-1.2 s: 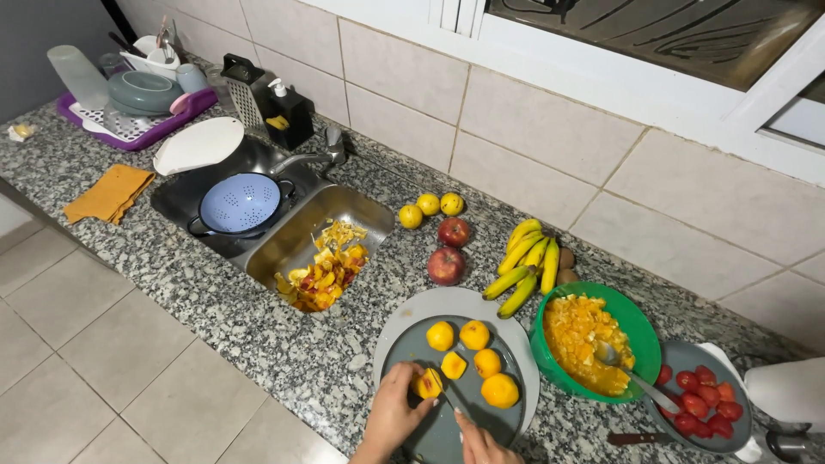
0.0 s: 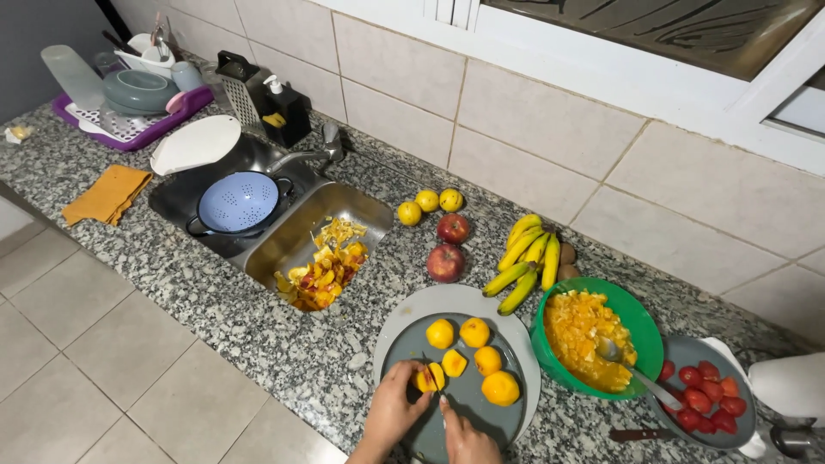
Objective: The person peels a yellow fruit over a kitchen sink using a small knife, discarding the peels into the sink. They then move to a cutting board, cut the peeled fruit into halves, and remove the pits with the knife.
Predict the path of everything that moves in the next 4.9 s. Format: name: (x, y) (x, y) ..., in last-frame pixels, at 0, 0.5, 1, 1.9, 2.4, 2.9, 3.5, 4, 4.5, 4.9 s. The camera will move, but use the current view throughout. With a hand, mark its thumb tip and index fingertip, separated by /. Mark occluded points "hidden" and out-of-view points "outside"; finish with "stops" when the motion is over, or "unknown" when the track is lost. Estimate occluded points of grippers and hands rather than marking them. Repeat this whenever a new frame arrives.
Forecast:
small knife: (440, 391) (456, 400) (469, 404) (496, 396) (494, 392) (478, 368) (464, 361) (467, 360) (455, 367) (449, 370)
peeled peach half: (428, 379) (428, 385) (432, 382) (470, 420) (471, 412) (465, 396) (464, 382) (471, 380) (464, 385) (459, 388)
left hand: (429, 394)/(424, 370) (429, 398)/(419, 378) (449, 406)/(431, 367) (460, 424)/(478, 388) (465, 423)/(481, 380) (458, 404)/(470, 376) (458, 388)/(460, 368) (446, 378)/(467, 362) (453, 396)/(452, 378) (456, 396)/(449, 385)
right hand: (446, 429)/(441, 402) (465, 428)/(465, 404) (477, 423)/(476, 414) (480, 424)/(484, 386) (482, 420)/(485, 379) (470, 410)/(478, 374) (471, 398)/(480, 378) (483, 389)/(471, 415) (460, 400)/(459, 392) (462, 401)/(453, 403)

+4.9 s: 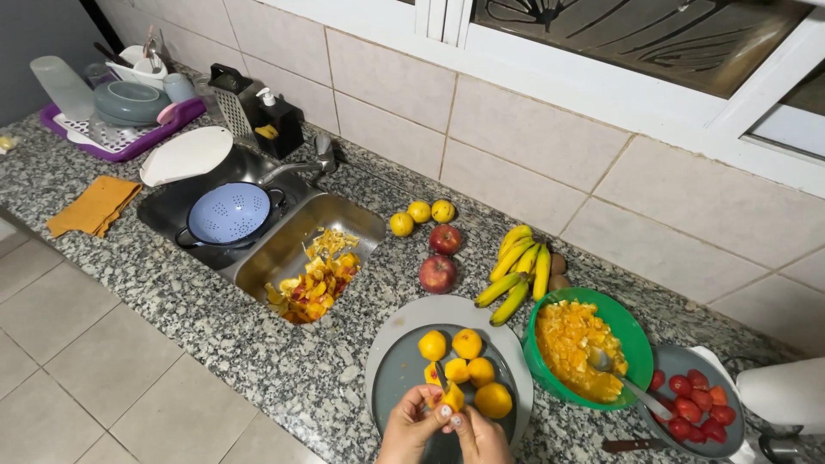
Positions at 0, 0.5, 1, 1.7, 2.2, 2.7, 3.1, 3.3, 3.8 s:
small knife: (442, 380) (451, 392) (453, 381) (458, 373) (441, 376) (445, 412) (454, 398) (448, 397) (460, 398)
peeled peach half: (452, 398) (435, 402) (447, 403) (453, 399) (448, 397) (439, 410) (435, 416) (439, 416) (441, 418)
left hand: (450, 406)/(442, 396) (426, 391)/(436, 378) (441, 404)/(443, 383) (448, 402)/(452, 385) (444, 402)/(441, 388) (431, 410)/(437, 401) (425, 411)/(438, 398) (432, 412)/(441, 403) (441, 423)/(448, 399)
right hand: (455, 411)/(446, 414) (445, 415)/(451, 427) (447, 417)/(452, 404) (453, 408)/(466, 389) (450, 407)/(448, 404) (448, 402)/(454, 443) (452, 412)/(447, 431) (441, 427)/(443, 417) (452, 428)/(472, 428)

